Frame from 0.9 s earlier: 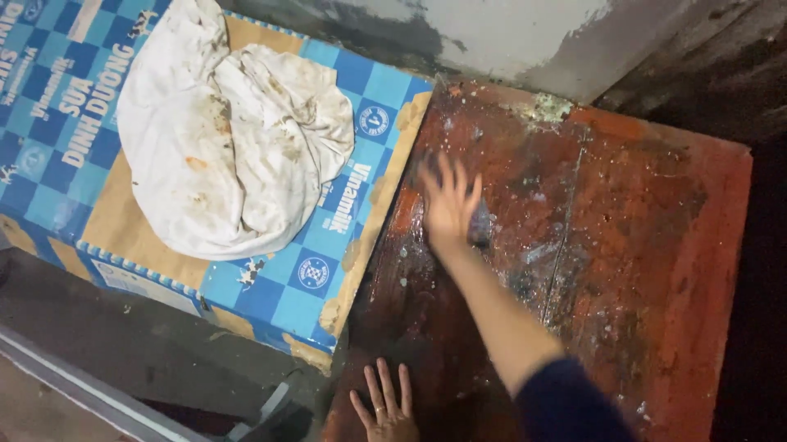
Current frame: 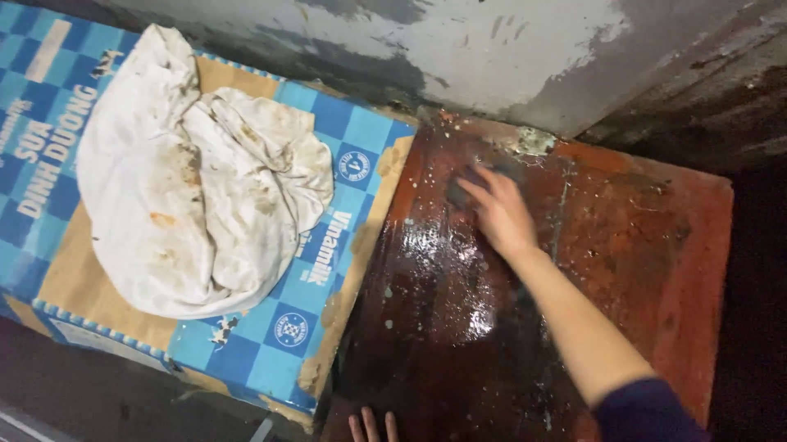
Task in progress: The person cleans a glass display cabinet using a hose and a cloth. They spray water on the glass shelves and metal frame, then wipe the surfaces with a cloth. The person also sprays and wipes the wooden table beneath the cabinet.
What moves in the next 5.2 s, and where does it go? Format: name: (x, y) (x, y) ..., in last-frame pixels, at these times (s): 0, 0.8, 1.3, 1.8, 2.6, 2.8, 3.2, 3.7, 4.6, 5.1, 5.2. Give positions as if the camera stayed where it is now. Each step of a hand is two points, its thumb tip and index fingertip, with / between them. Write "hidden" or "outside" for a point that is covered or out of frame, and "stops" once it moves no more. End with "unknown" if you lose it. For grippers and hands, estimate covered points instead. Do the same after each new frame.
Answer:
dark grey wiping cloth: (480, 184) (478, 285) (412, 289) (443, 441) outside outside outside outside (355, 400) outside outside
left hand: (414, 433)/(389, 409) outside/(388, 414) outside/(388, 412) outside outside outside outside outside outside outside outside
right hand: (484, 206)/(461, 181) (470, 296)/(463, 273) (396, 323)/(366, 298) outside outside outside outside outside (335, 414)/(332, 407) outside outside

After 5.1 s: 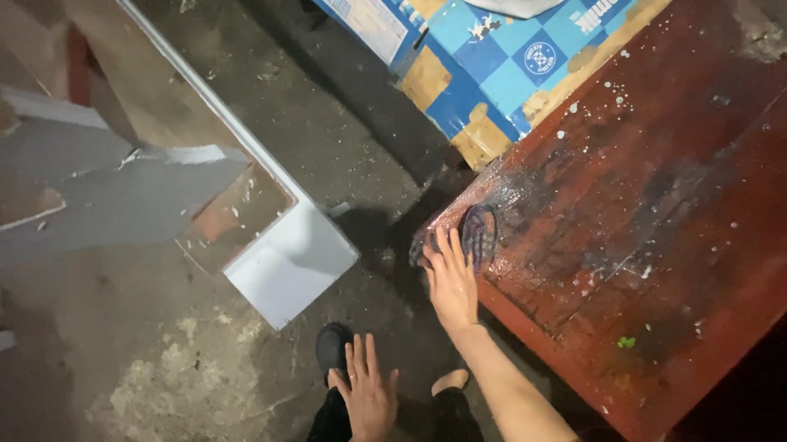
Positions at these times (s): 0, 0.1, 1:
dark grey wiping cloth: (457, 239) (472, 258) (473, 234)
left hand: (397, 369)/(370, 335) (399, 375)/(371, 339) (381, 388)/(346, 362)
right hand: (431, 268)/(427, 252) (454, 289)/(449, 269) (443, 215)/(454, 210)

